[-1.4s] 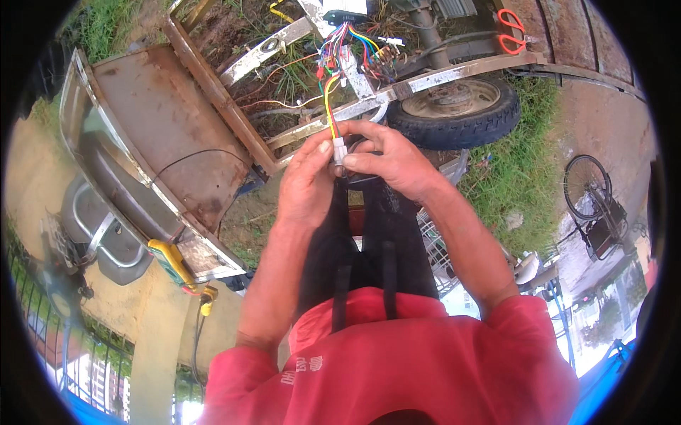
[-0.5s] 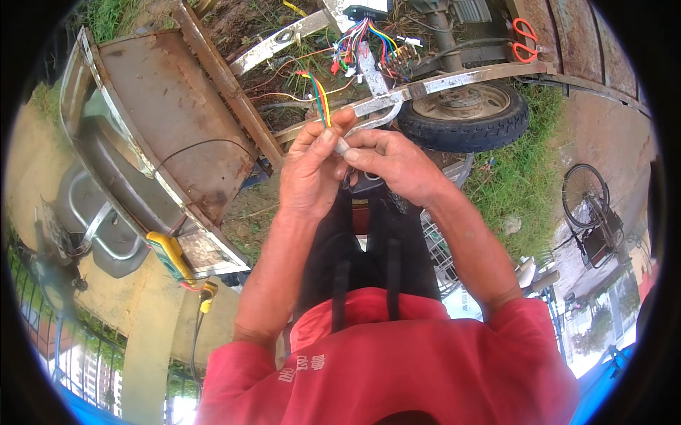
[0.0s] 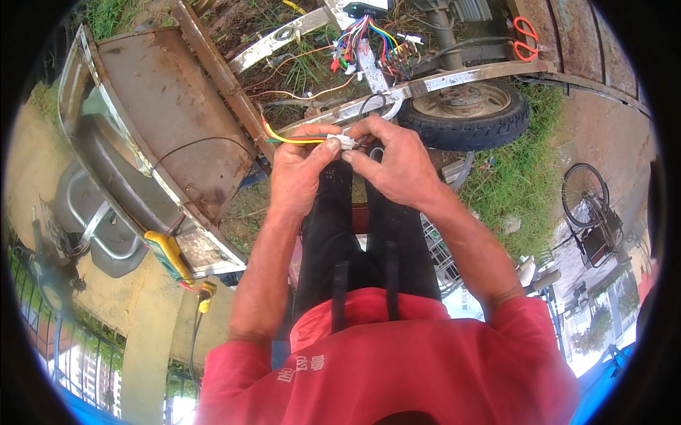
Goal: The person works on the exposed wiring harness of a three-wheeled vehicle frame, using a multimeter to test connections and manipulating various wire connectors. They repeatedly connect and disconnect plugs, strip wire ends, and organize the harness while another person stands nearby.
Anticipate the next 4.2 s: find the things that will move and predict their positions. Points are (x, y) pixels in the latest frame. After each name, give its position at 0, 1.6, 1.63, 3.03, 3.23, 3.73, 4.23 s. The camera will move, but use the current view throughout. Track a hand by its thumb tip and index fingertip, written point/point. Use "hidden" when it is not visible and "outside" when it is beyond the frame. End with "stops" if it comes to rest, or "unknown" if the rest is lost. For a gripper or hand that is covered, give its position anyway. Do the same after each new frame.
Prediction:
white connector with short yellow, red and green wires: (311, 139) (313, 141) (313, 141) (192, 220) (147, 167) (151, 123) (106, 114)
black throttle grip with cable: (375, 156) (378, 154) (378, 154) (206, 204) (161, 164) (175, 148) (146, 182)
black throttle grip with cable: hidden hidden hidden (105, 165) (105, 165) (133, 122) (107, 160)
left hand: (334, 142)/(336, 131) (338, 139)/(340, 132) (338, 139)/(340, 132) (196, 211)/(203, 203) (143, 187)/(144, 168) (152, 115)/(156, 122) (128, 155)/(134, 149)
right hand: (352, 155)/(355, 139) (354, 153)/(358, 138) (354, 152)/(358, 137) (205, 213)/(188, 198) (167, 173)/(156, 153) (169, 152)/(172, 128) (119, 156)/(133, 131)

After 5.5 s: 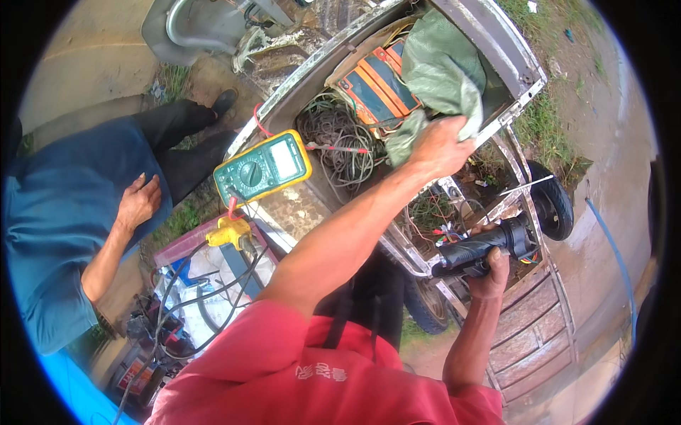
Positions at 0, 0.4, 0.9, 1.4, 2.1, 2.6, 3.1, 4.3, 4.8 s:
white connector with short yellow, red and green wires: hidden hidden hidden (566, 92) (488, 68) (453, 74) (450, 99) (469, 103) (478, 115)
black throttle grip with cable: (473, 268) (481, 265) (510, 257) (501, 109) (433, 89) (420, 84) stops
black throttle grip with cable: (484, 244) (488, 247) (514, 236) (491, 69) (379, 67) (378, 78) (375, 73) hidden (425, 89)
pale green woven sack: (442, 85) (469, 77) (448, 85) (405, 90) (411, 84) stops
left hand: (469, 141)/(460, 132) (529, 156)/(517, 128) (483, 152)/(474, 134) (371, 138)/(350, 117) (371, 95)/(370, 89) (372, 100)/(375, 103) (373, 91)/(373, 93) (457, 99)/(471, 94) (459, 105)/(467, 97)
right hand: (496, 253)/(486, 225) (503, 256)/(496, 225) (532, 249)/(526, 209) (492, 67)/(490, 79) (462, 48)/(455, 51) (435, 74)/(438, 82) (445, 76)/(447, 73) (472, 115)/(467, 115) (476, 118)/(470, 130)

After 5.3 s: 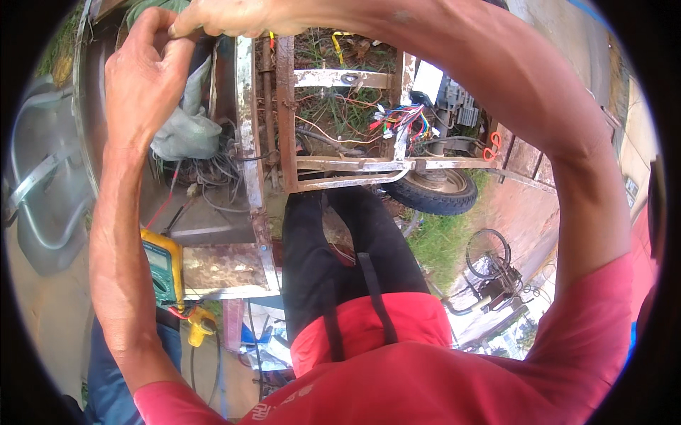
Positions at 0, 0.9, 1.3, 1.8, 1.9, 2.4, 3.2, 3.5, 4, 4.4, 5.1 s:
white connector with short yellow, red and green wires: hidden hidden hidden (281, 127) (315, 133) (399, 178) (406, 190) (401, 177) (401, 173) (395, 172) (390, 162)
left hand: (173, 43)/(167, 28) (145, 122)/(151, 95) (147, 120)/(149, 96) (123, 120)/(123, 98) (134, 123)/(131, 97) (281, 154)/(282, 128) (384, 136)/(380, 138) (399, 138)/(398, 139) (400, 139)/(400, 138) (394, 139)/(394, 139) (389, 137)/(389, 136)
right hand: (177, 38)/(193, 43) (155, 111)/(165, 117) (160, 117)/(169, 119) (274, 101)/(263, 113) (304, 111)/(287, 116) (407, 165)/(394, 156) (411, 180)/(399, 174) (406, 166)/(394, 161) (404, 160)/(393, 158) (398, 158)/(388, 159) (395, 155)/(383, 155)

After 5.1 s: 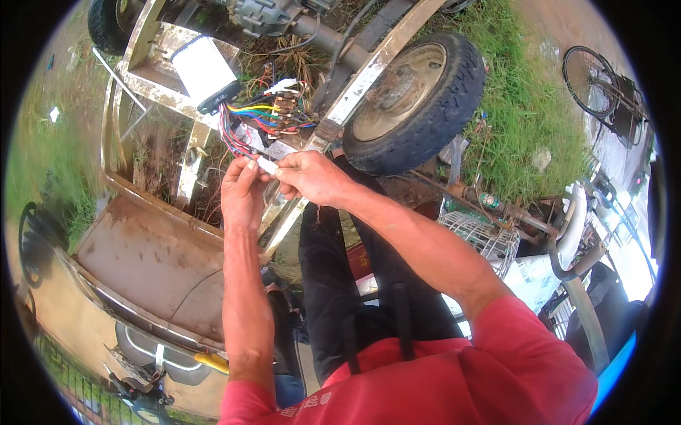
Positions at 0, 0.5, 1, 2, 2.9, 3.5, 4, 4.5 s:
white connector with short yellow, red and green wires: (287, 178) (272, 181) (274, 179) (287, 179) (280, 185) (280, 186) (277, 185) (281, 190)
silver motor controller with multicolored wiring harness: (220, 100) (225, 97) (229, 94) (222, 96) (212, 105) (209, 107) (204, 113) (198, 120)
left hand: (251, 163)/(253, 159) (243, 163)/(252, 153) (245, 164)/(257, 157) (255, 163)/(264, 154) (250, 166)/(267, 157) (251, 164)/(267, 156) (242, 167)/(260, 153) (244, 176)/(256, 163)
right hand: (276, 172)/(274, 178) (262, 172)/(267, 188) (262, 169)/(271, 190) (271, 163)/(270, 183) (267, 164)/(262, 179) (266, 165)/(258, 163) (262, 170)/(257, 174) (268, 181)/(266, 185)

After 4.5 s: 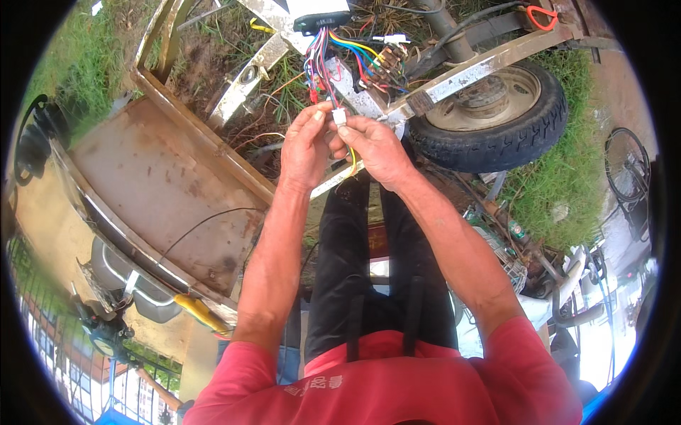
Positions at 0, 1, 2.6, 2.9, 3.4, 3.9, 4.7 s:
white connector with short yellow, red and green wires: (349, 143) (346, 146) (341, 142) (340, 145) stops
left hand: (316, 114)/(331, 106) (335, 176)/(341, 177) (310, 169)/(309, 162) (327, 178)/(324, 162) (341, 204)/(329, 188) (336, 198)/(334, 192) (325, 192)/(323, 191)
right hand: (341, 129)/(332, 133) (347, 165)/(342, 152) (357, 177)/(347, 157) (351, 182)/(343, 160) (346, 185)/(341, 164) (346, 184)/(340, 162) (341, 183)/(336, 169)

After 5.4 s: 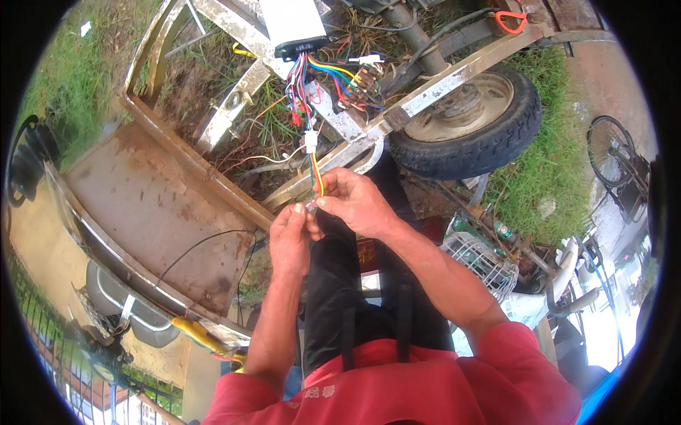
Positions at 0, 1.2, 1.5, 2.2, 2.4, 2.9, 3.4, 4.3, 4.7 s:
white connector with short yellow, red and green wires: (315, 170) (254, 164) (256, 163) (256, 149) hidden hidden hidden hidden hidden
silver motor controller with multicolored wiring harness: (302, 50) (302, 50) (302, 50) (302, 50) (302, 50) (303, 50) (290, 32) stops
left hand: (302, 206)/(308, 215) (223, 207)/(237, 214) (221, 203)/(236, 208) (216, 173)/(212, 173) (256, 146)/(246, 136) (318, 98)/(318, 103) (310, 71)/(311, 77) (328, 92)/(318, 85) (324, 89)/(325, 89)
right hand: (320, 201)/(318, 191) (374, 79)/(368, 62) (367, 64)/(360, 54) (355, 36)/(353, 30) (360, 42)/(358, 34) (357, 79)/(354, 62) (340, 47)/(346, 42) (340, 55)/(348, 62) (355, 86)/(358, 53)

